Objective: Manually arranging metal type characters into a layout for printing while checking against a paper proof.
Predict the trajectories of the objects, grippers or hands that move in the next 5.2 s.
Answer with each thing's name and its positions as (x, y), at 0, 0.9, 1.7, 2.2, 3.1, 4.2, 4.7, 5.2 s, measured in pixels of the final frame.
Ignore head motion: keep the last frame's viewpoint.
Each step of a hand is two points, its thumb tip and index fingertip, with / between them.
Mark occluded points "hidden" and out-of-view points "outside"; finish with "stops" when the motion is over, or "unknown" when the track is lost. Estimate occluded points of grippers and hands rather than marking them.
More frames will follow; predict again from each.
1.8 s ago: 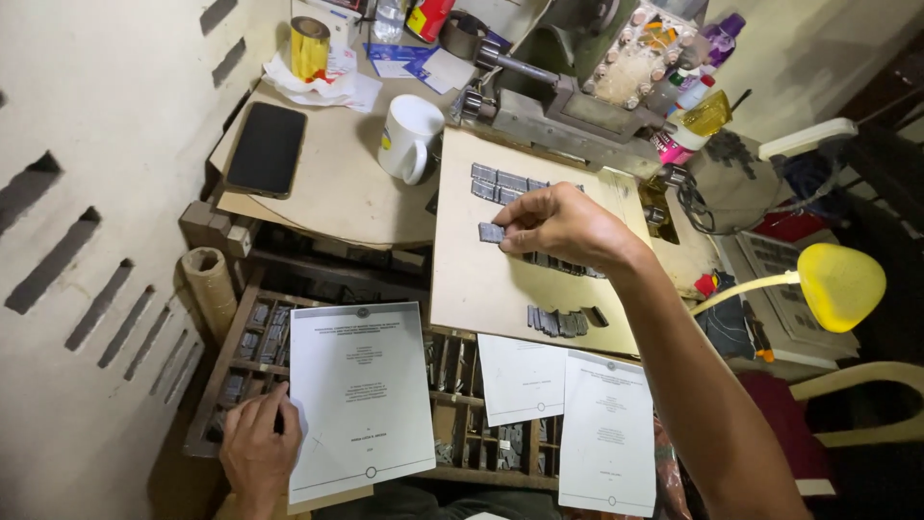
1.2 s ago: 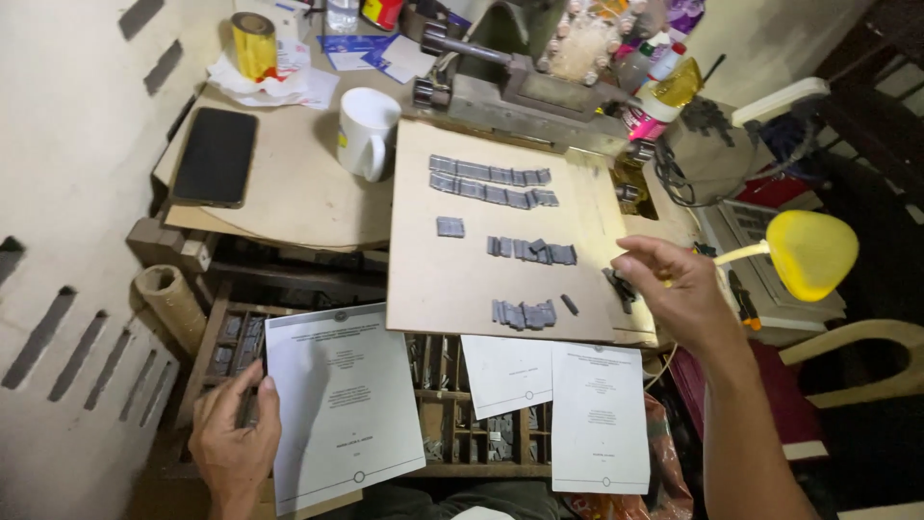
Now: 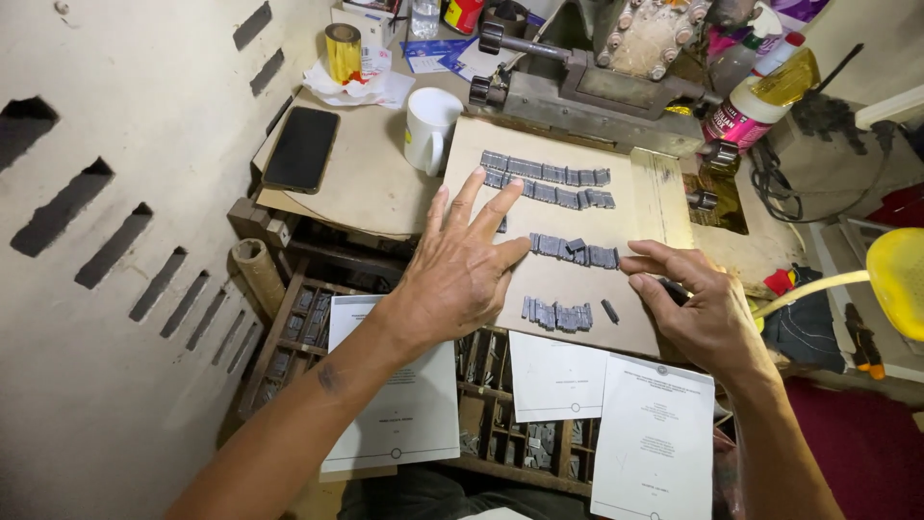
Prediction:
left hand: (498, 267)/(512, 264) (486, 236)/(518, 211) (452, 203)/(488, 173) (448, 187)/(485, 166) (440, 209)/(467, 213) (454, 199)/(486, 178) (450, 204)/(487, 187) (358, 277)/(367, 251)
right hand: (632, 283)/(629, 245) (647, 248)/(640, 223) (592, 210)/(581, 184) (592, 204)/(578, 186) (581, 217)/(580, 202) (615, 220)/(611, 199) (610, 219)/(611, 200) (706, 381)/(709, 375)

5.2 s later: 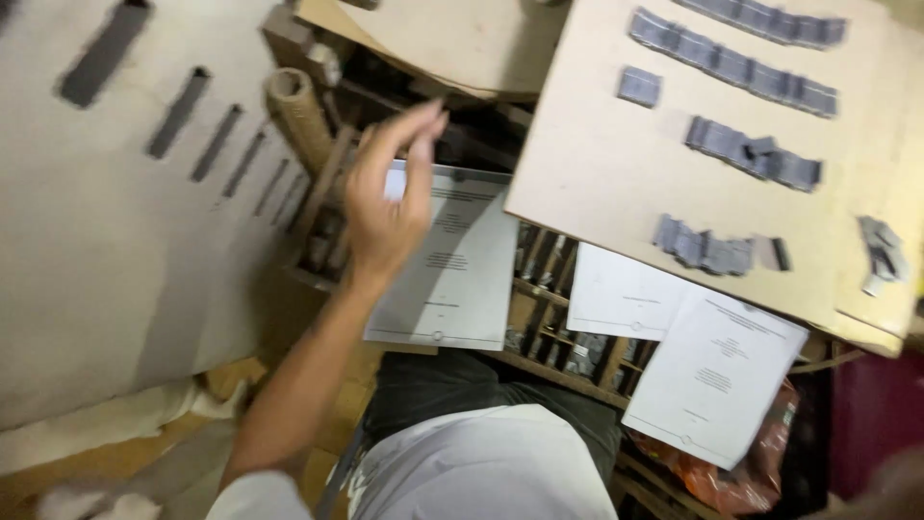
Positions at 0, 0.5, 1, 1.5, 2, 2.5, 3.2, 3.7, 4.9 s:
printed paper proof sheet: (625, 289) (625, 298) (631, 298) (623, 304) (554, 302) stops
printed paper proof sheet: (715, 376) (715, 376) (717, 378) (720, 386) (702, 364) (715, 367) (662, 349) stops
left hand: (423, 144)/(441, 107) (565, 355)/(610, 315) (582, 343)/(611, 322) (545, 333)/(602, 316) (491, 360)/(523, 332) stops
right hand: (839, 347)/(849, 343) (640, 395)/(641, 390) (705, 421)/(760, 429) (741, 452)/(738, 449) (711, 407)/(707, 407) (719, 410)/(724, 403) (666, 390)/(669, 379) stops

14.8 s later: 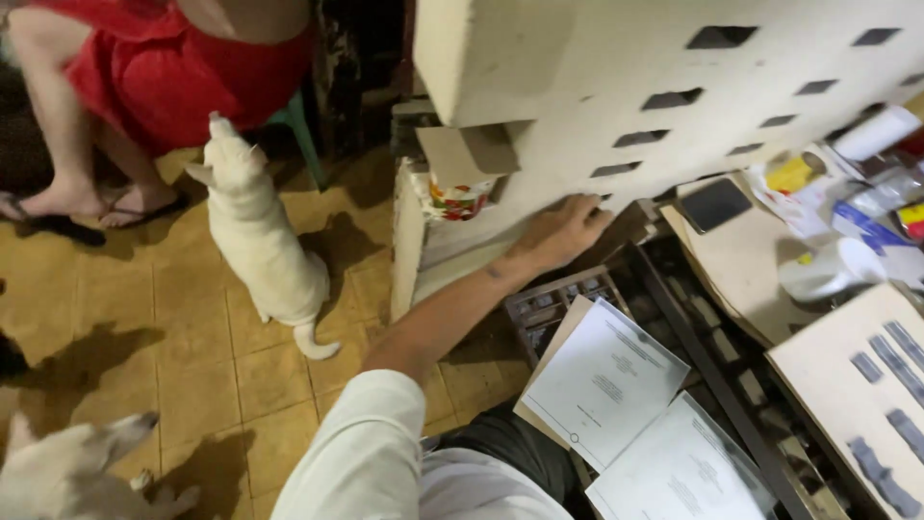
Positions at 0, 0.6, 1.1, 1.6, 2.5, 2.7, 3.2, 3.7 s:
printed paper proof sheet: (606, 381) (606, 381) (606, 381) (629, 382) stops
left hand: (609, 232)/(604, 214) (568, 261)/(579, 254) (633, 254)/(649, 242) (590, 341)/(596, 325) (583, 351)/(617, 348) (584, 358)/(616, 348) (600, 370)/(615, 346) (603, 372)/(613, 347)

